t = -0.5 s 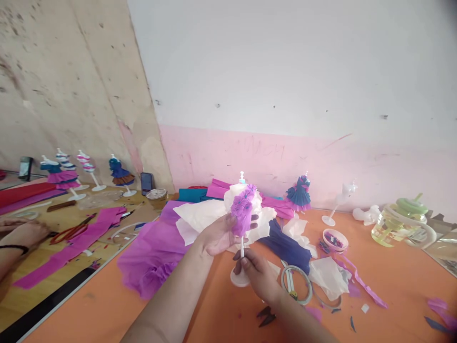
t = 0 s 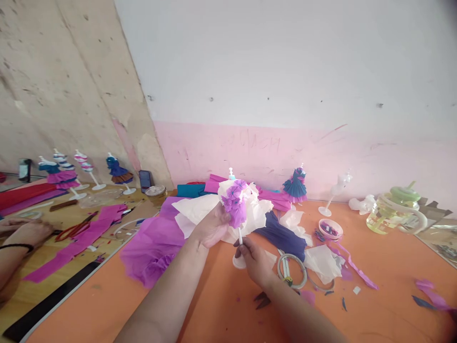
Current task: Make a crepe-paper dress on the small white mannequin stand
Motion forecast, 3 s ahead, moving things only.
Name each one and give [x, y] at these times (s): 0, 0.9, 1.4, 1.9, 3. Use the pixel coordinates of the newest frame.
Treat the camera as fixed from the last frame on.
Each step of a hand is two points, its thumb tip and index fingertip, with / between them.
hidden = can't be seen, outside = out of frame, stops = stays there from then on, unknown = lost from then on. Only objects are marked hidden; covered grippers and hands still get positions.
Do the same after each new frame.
small white mannequin stand with purple and white crepe-paper dress: [236, 212] [234, 218] [246, 213] [258, 227] [260, 232]
left hand: [233, 211]/[238, 198] [243, 217]/[236, 205] [248, 215]/[246, 210] [257, 226]/[258, 220] [263, 229]/[263, 224]
right hand: [242, 246]/[235, 248] [240, 255]/[234, 257] [245, 248]/[238, 250] [270, 229]/[270, 221] [268, 228]/[271, 222]

